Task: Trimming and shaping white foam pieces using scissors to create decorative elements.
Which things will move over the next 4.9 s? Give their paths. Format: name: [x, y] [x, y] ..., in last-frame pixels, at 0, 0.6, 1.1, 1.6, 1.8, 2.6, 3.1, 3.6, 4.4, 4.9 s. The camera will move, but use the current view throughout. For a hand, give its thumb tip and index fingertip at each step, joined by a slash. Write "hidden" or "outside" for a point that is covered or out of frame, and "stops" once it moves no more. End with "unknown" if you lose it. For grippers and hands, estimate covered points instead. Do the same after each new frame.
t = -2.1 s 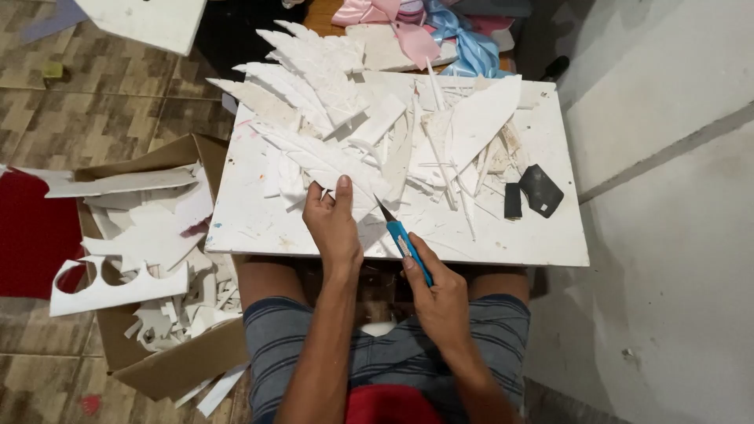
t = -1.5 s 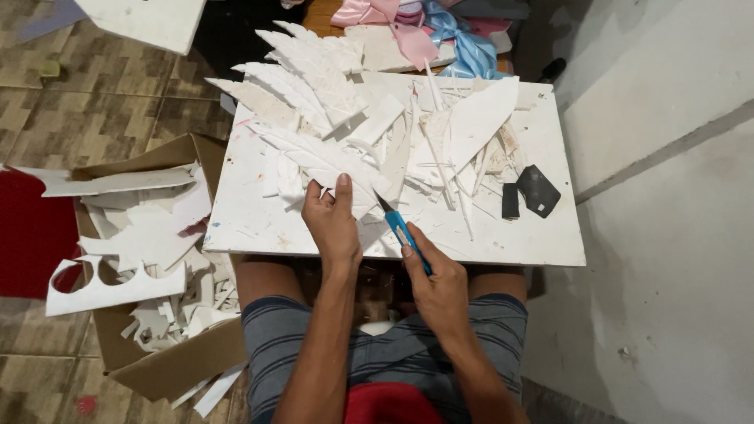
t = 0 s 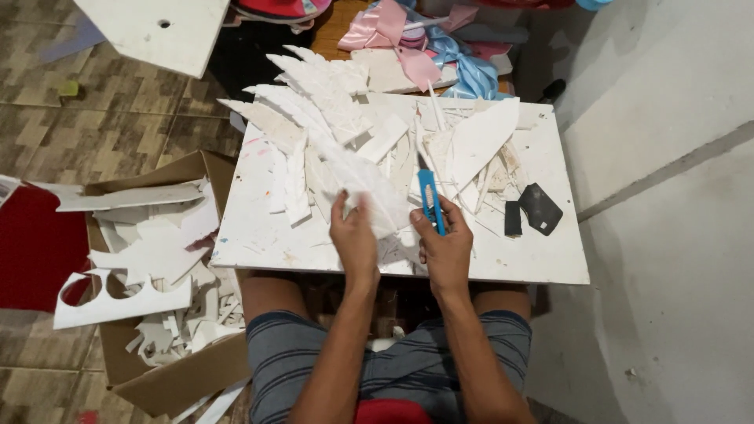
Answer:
blue utility knife: [430, 197] [413, 231] [400, 228] [395, 246] [401, 255] [377, 219] [388, 245] [403, 226] [439, 208] [449, 195]
white carved foam feather: [359, 184] [333, 183] [327, 182] [321, 188] [306, 193] [305, 195] [303, 195] [322, 186] [339, 183] [380, 173]
left hand: [363, 200]/[343, 192] [361, 206]/[349, 203] [358, 207]/[346, 204] [353, 204]/[348, 207] [347, 202]/[340, 203] [350, 204]/[327, 199] [347, 203]/[325, 200] [357, 202]/[341, 198] [374, 201]/[355, 192] [368, 198]/[347, 185]
right hand: [416, 213]/[433, 202] [416, 249]/[419, 226] [407, 248]/[407, 224] [400, 273]/[404, 244] [408, 286]/[412, 256] [388, 254]/[380, 216] [398, 280]/[391, 242] [407, 242]/[410, 220] [422, 221]/[439, 211] [429, 209]/[447, 199]

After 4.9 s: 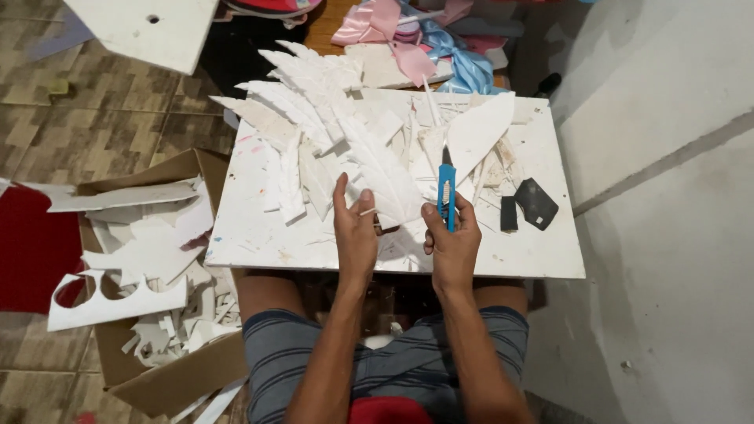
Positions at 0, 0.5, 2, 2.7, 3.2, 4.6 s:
blue utility knife: [447, 191] [448, 204] [445, 219] [468, 227] [453, 227] [457, 225]
white carved foam feather: [377, 168] [391, 174] [380, 194] [412, 187] [355, 175] [333, 176]
stack of white foam feathers: [302, 183] [302, 183] [302, 183] [302, 183] [302, 183] [320, 180]
left hand: [366, 193]/[344, 181] [343, 198]/[339, 186] [365, 199]/[356, 189] [406, 223]/[385, 205] [367, 205]/[353, 193] [328, 176]/[280, 166]
right hand: [427, 204]/[444, 195] [431, 216]/[447, 207] [422, 233]/[440, 226] [444, 231]/[463, 230] [435, 234]/[450, 230] [442, 234]/[453, 230]

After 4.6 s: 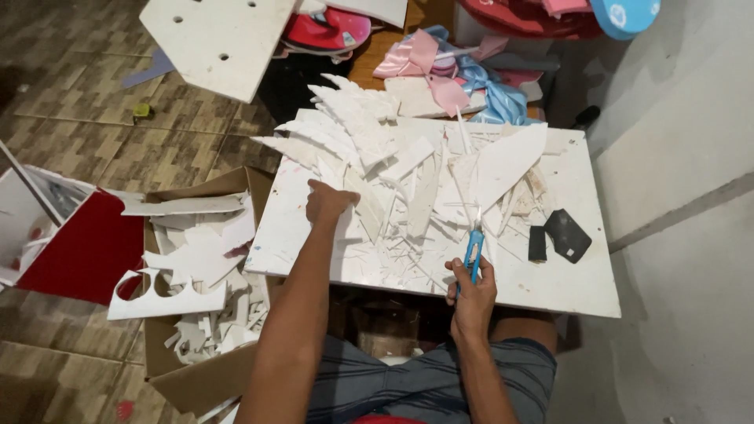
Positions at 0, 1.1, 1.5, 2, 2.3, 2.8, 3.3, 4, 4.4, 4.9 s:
blue utility knife: [474, 251] [469, 256] [468, 254] [465, 255] [476, 256] [473, 257] [446, 245] [443, 264] [422, 205] [392, 199]
white carved foam feather: [360, 198] [363, 205] [365, 208] [352, 178] [369, 131] stops
beige speckled foam feather: [304, 157] [304, 157] [304, 157] [304, 157] [309, 154] [317, 160] [305, 170] [363, 232] [353, 272] [338, 274]
stack of white foam feathers: [344, 200] [362, 209] [359, 211] [347, 178] [335, 148] stops
white notched foam feather: [326, 137] [348, 179] [349, 188] [333, 151] hidden hidden hidden hidden hidden hidden
left hand: [356, 198]/[313, 186] [380, 200]/[338, 169] [374, 205]/[323, 198] [366, 160]/[332, 160] [332, 151]/[318, 159] [349, 184]/[322, 188] [331, 206]/[320, 205] [364, 178]/[367, 174] [377, 203]/[380, 198] [379, 211]/[382, 206]
right hand: [458, 259]/[470, 255] [454, 267]/[463, 259] [453, 264]/[466, 258] [452, 263]/[463, 259] [461, 268]/[471, 258] [457, 268]/[469, 258] [428, 256]/[433, 258] [418, 284]/[424, 277] [415, 219]/[426, 191] [392, 218]/[396, 190]

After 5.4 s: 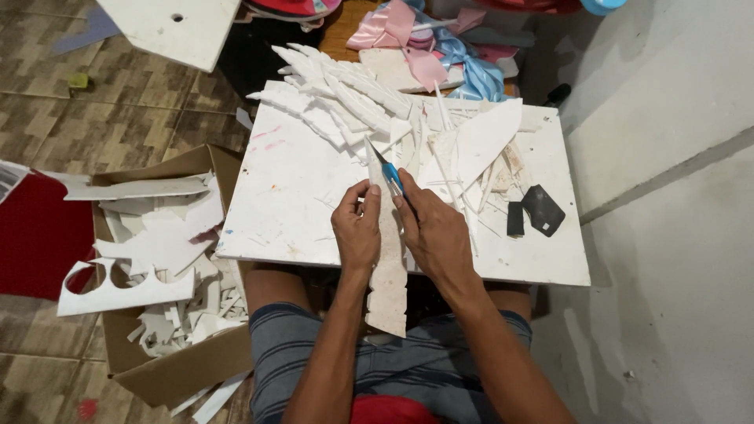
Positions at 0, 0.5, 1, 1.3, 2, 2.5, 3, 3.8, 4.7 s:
blue utility knife: [394, 179] [393, 203] [398, 185] [397, 195] [403, 208] [398, 227] [401, 250] [476, 216] [447, 172]
beige speckled foam feather: [388, 245] [385, 240] [388, 210] [386, 209] [381, 185] [369, 163] [358, 152] [366, 177] [411, 240]
left hand: [375, 190]/[376, 184] [369, 186]/[371, 183] [379, 194]/[387, 183] [377, 194]/[384, 182] [365, 192]/[383, 196] [364, 191]/[380, 211] [353, 183]/[368, 201] [366, 184]/[361, 194] [389, 179]/[391, 176]
right hand: [396, 198]/[397, 171] [397, 225]/[399, 194] [400, 208]/[404, 177] [399, 217]/[404, 185] [402, 226]/[409, 198] [400, 247]/[404, 218] [406, 273]/[408, 244] [455, 219]/[461, 214] [432, 190]/[440, 181]

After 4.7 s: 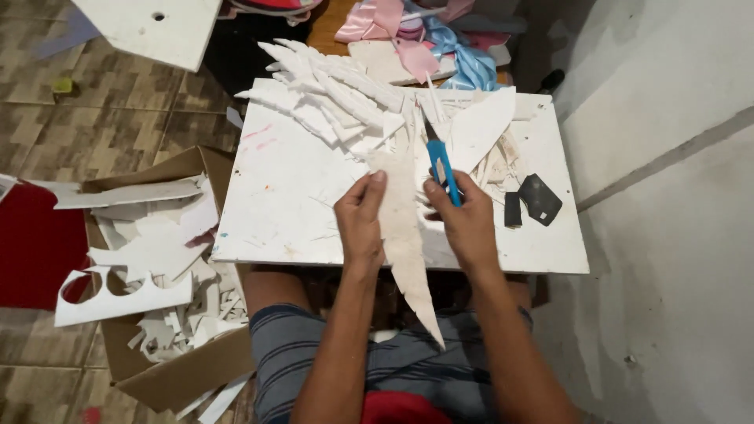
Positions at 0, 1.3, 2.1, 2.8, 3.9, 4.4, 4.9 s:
blue utility knife: [441, 166] [387, 206] [386, 214] [385, 226] [418, 233] [391, 210] [399, 249]
beige speckled foam feather: [403, 241] [380, 245] [378, 255] [374, 256] [380, 252] stops
left hand: [381, 175]/[383, 172] [366, 186]/[359, 184] [363, 186]/[358, 186] [358, 187]/[351, 187] [353, 185]/[349, 183] [361, 186]/[355, 184] [361, 185]/[357, 184]
right hand: [425, 185]/[433, 175] [387, 221]/[393, 197] [389, 229]/[392, 205] [389, 244]/[389, 215] [420, 252]/[423, 223] [393, 227]/[395, 200] [404, 266]/[402, 238]

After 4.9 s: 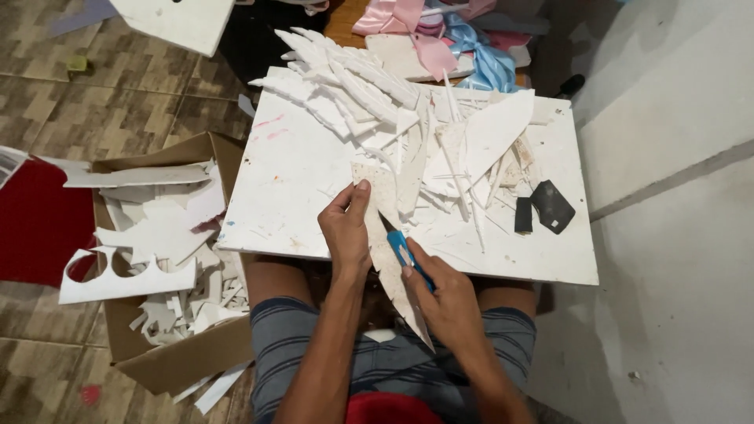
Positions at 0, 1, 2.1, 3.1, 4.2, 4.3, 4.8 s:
blue utility knife: [403, 251] [396, 225] [400, 225] [406, 221] [404, 231] [404, 231] [400, 238]
beige speckled foam feather: [386, 251] [382, 215] [382, 195] [385, 171] [386, 141] stops
left hand: [367, 185]/[363, 183] [363, 188]/[376, 183] [367, 190]/[372, 180] [353, 188]/[372, 177] [350, 180]/[377, 166] [353, 186]/[379, 175] [357, 183]/[380, 168]
right hand: [407, 269]/[407, 240] [398, 244]/[402, 215] [403, 244]/[407, 217] [405, 241]/[411, 214] [406, 250]/[410, 221] [405, 251]/[409, 222] [403, 261]/[406, 230]

